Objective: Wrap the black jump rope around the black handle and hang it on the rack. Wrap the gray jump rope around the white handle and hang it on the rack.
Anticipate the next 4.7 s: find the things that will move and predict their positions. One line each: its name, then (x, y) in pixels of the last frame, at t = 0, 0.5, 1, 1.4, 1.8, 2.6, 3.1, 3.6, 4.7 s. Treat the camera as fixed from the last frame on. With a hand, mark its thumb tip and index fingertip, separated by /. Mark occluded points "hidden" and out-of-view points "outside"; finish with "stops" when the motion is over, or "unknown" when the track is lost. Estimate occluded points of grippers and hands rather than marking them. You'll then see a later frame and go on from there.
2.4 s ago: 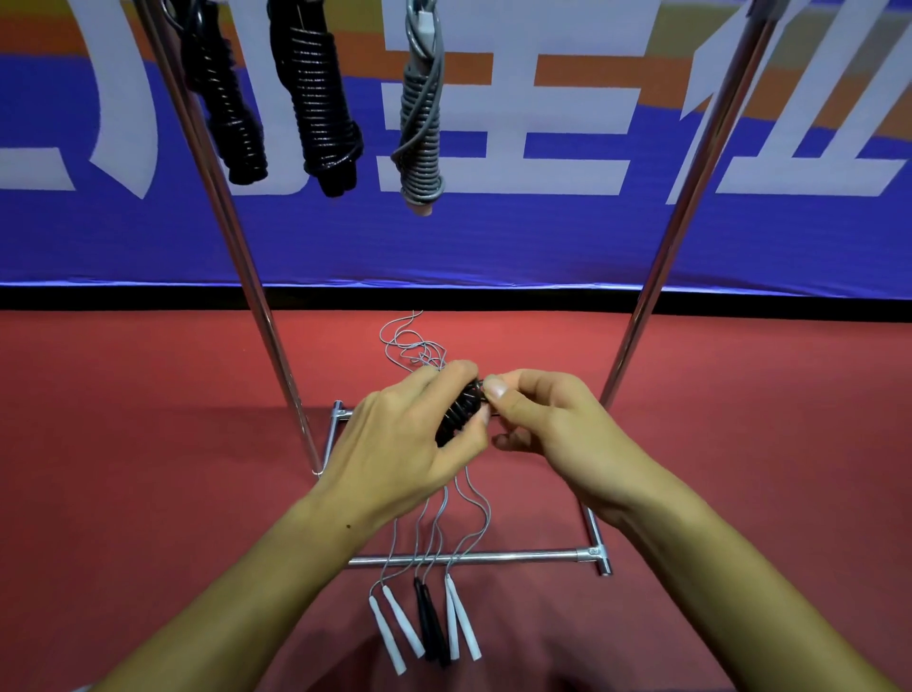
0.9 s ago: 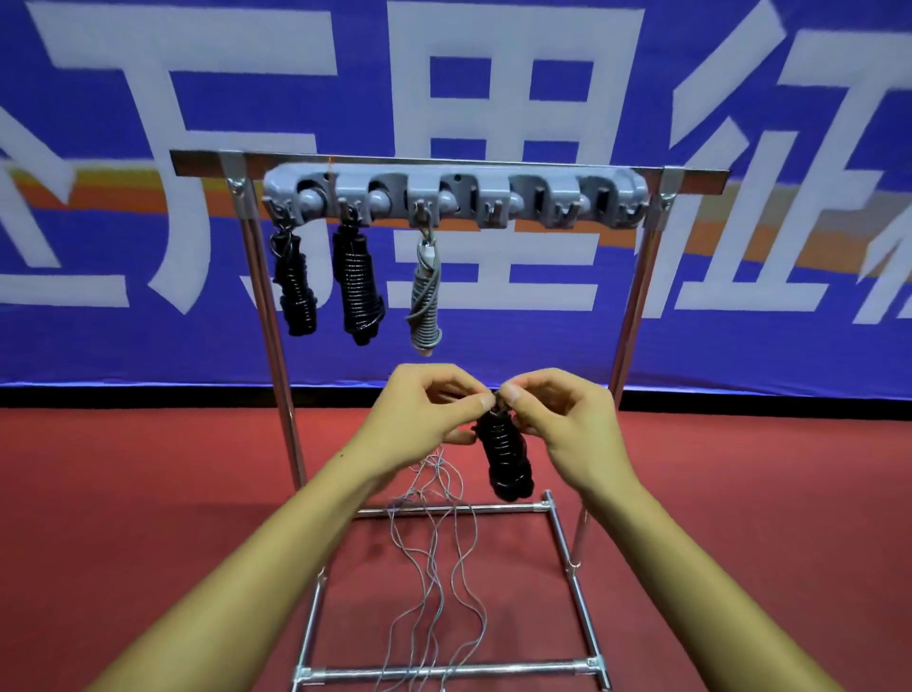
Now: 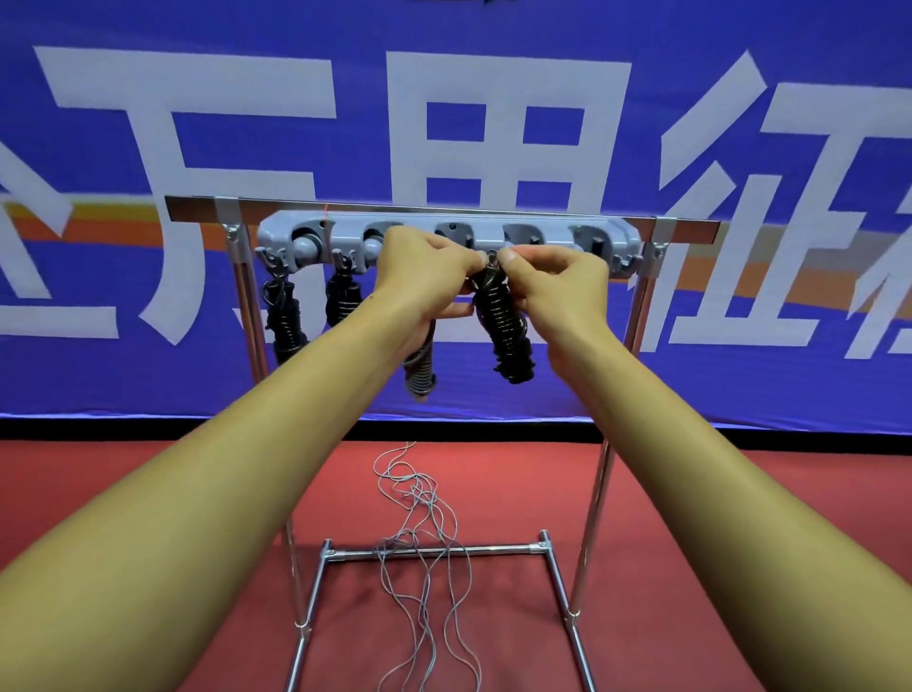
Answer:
gray jump rope with white handles: (459, 614) (459, 614) (459, 614) (459, 614) (459, 614) (423, 651) (474, 616) (521, 677) (441, 655)
left hand: (481, 264)/(478, 273) (476, 267)/(487, 281) (476, 385)/(482, 390) (438, 670)/(449, 681) outside outside (457, 542)/(466, 564) (435, 631)/(414, 647) (441, 603)/(417, 635)
right hand: (505, 257)/(504, 261) (505, 270)/(501, 274) (504, 401)/(508, 403) (511, 676)/(515, 681) outside outside (485, 580)/(478, 602) (508, 600)/(508, 631) (435, 640)/(436, 576)

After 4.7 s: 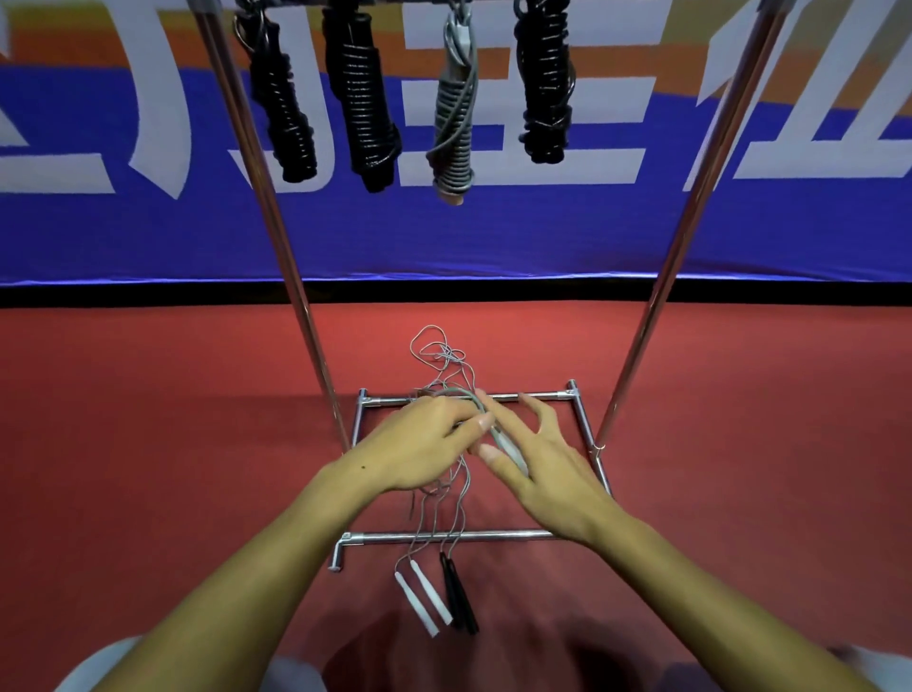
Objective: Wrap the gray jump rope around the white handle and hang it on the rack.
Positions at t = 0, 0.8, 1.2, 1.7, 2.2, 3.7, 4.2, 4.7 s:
gray jump rope with white handles: (503, 442) (634, 348) (582, 419) (509, 398) (627, 389) (507, 402) (671, 360) (574, 388)
left hand: (487, 417)/(464, 445) (448, 436)/(423, 458) (403, 385)/(385, 415) (493, 414)/(457, 446) (431, 401)/(429, 437) (506, 389)/(470, 432) (437, 451)/(403, 479) (522, 432)/(524, 374)
right hand: (483, 447)/(481, 392) (625, 361)/(609, 367) (542, 440)/(549, 404) (503, 413)/(498, 431) (591, 381)/(596, 382) (496, 419)/(496, 433) (661, 345)/(661, 382) (555, 399)/(573, 425)

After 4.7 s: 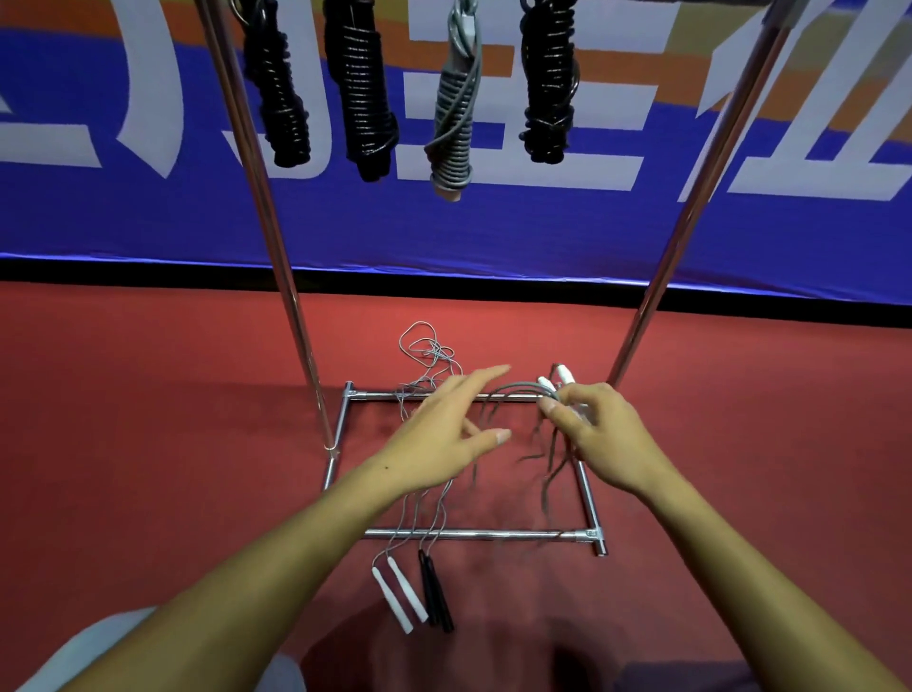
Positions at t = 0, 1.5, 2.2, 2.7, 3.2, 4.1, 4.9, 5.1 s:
gray jump rope with white handles: (561, 391) (527, 444) (527, 425) (508, 396) (520, 372) (538, 453) (546, 378) (552, 396)
left hand: (507, 433)/(512, 375) (510, 413)/(514, 425) (502, 415)/(514, 409) (468, 379)/(479, 375) (473, 367)/(480, 362) (498, 428)/(515, 426) (483, 370)/(500, 366) (490, 382)/(502, 378)
right hand: (541, 401)/(558, 428) (519, 459)/(521, 399) (529, 433)/(517, 435) (516, 428)/(511, 377) (451, 444)/(469, 406) (546, 434)/(544, 430) (509, 407)/(499, 368) (543, 366)/(508, 379)

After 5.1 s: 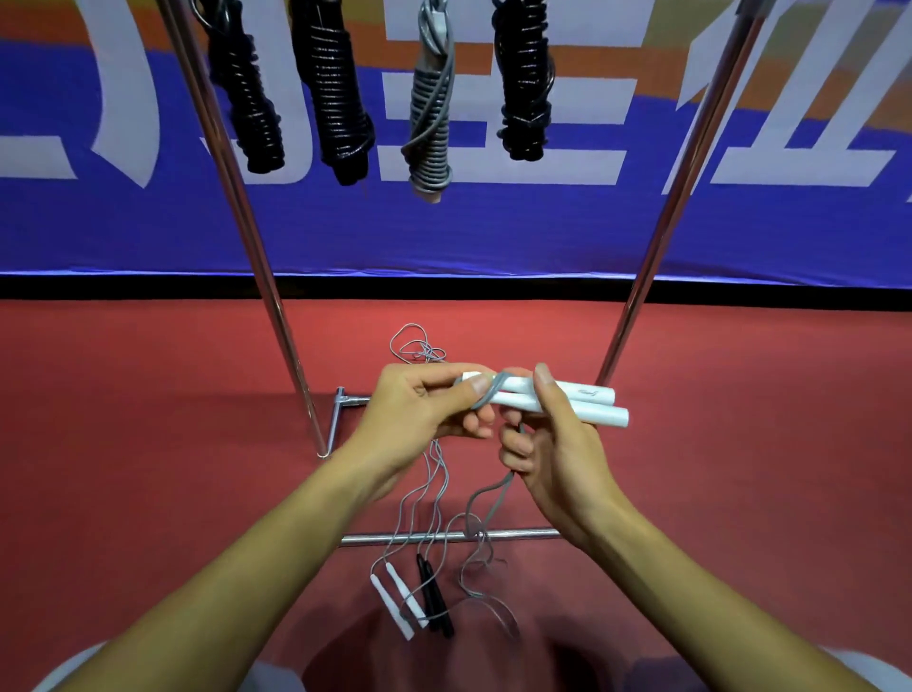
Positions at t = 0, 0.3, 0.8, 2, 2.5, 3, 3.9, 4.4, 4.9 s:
gray jump rope with white handles: (542, 397) (549, 395) (545, 405) (504, 408) (503, 429) (545, 497) (530, 378) (539, 382) (527, 371)
left hand: (478, 384)/(491, 380) (490, 384)/(505, 383) (502, 412)/(516, 380) (477, 409)/(484, 384) (482, 427)/(495, 407) (495, 470)/(518, 448) (484, 380)/(492, 354) (497, 396)/(508, 362) (493, 379)/(509, 364)
right hand: (531, 367)/(496, 381) (539, 367)/(510, 383) (529, 382)/(506, 419) (514, 433)/(528, 423) (518, 426)/(521, 431) (529, 464)/(543, 459) (510, 399)/(496, 403) (516, 390)/(506, 430) (508, 382)/(504, 434)

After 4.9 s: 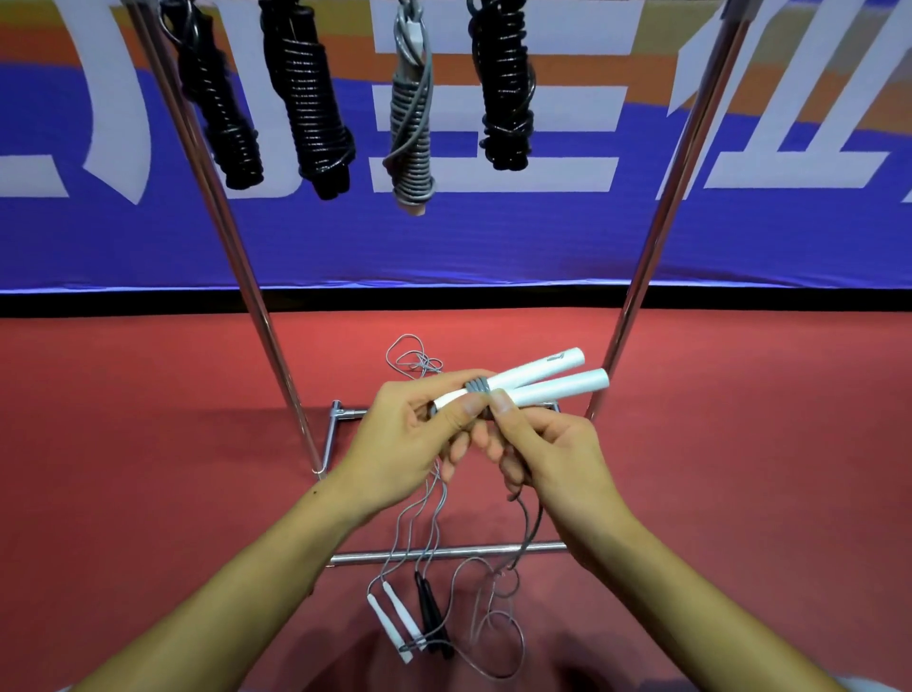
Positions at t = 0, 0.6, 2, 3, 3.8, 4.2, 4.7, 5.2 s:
gray jump rope with white handles: (516, 388) (504, 394) (502, 469) (559, 517) (519, 399) (515, 402) (491, 377) (505, 369)
left hand: (481, 397)/(498, 380) (466, 406)/(483, 381) (483, 470)/(505, 462) (495, 491)/(494, 469) (469, 407)/(461, 392) (476, 412)/(494, 368) (452, 388)/(474, 368) (459, 390)/(480, 359)
right hand: (496, 400)/(493, 455) (512, 440)/(504, 443) (510, 470)/(524, 451) (536, 464)/(525, 476) (498, 413)/(493, 437) (498, 410)/(523, 466) (493, 436)/(495, 435) (530, 443)/(493, 432)

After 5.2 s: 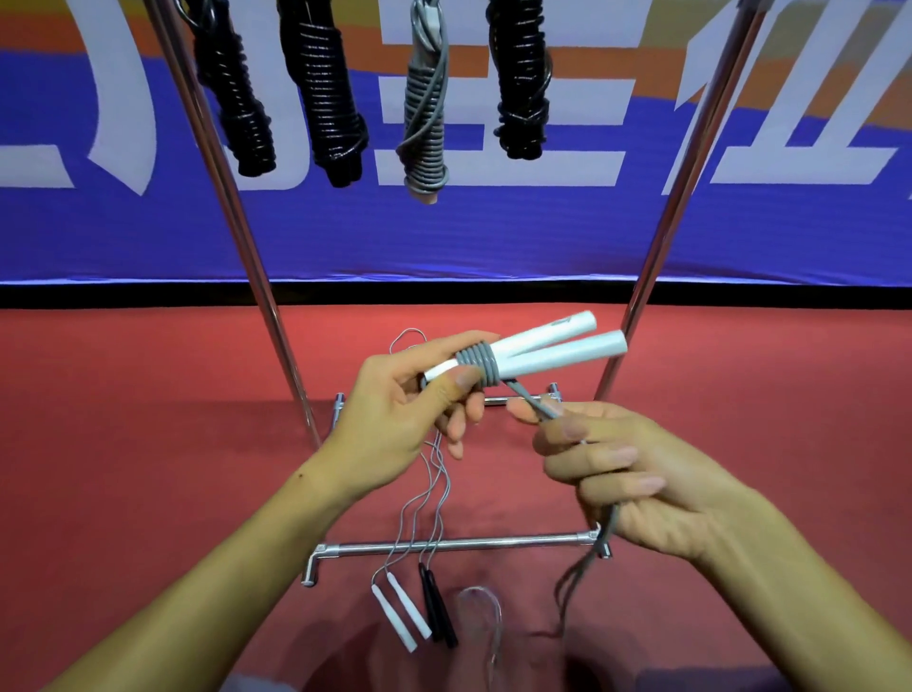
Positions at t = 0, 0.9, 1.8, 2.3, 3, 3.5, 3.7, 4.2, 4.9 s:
gray jump rope with white handles: (517, 357) (503, 426) (528, 496) (540, 499) (556, 459) (519, 377) (531, 384) (527, 385) (496, 383)
left hand: (471, 377)/(493, 347) (478, 426)/(500, 408) (495, 482)/(526, 465) (502, 483)/(512, 459) (502, 446)/(501, 432) (477, 385)/(471, 372) (491, 395)/(478, 380) (492, 402)/(497, 360) (468, 404)/(495, 366)
right hand: (542, 430)/(506, 419) (512, 438)/(526, 425) (529, 488)/(541, 467) (534, 489)/(548, 474) (535, 422)/(534, 433) (514, 402)/(512, 410) (528, 403)/(548, 428) (522, 385)/(545, 440) (507, 402)/(501, 418)

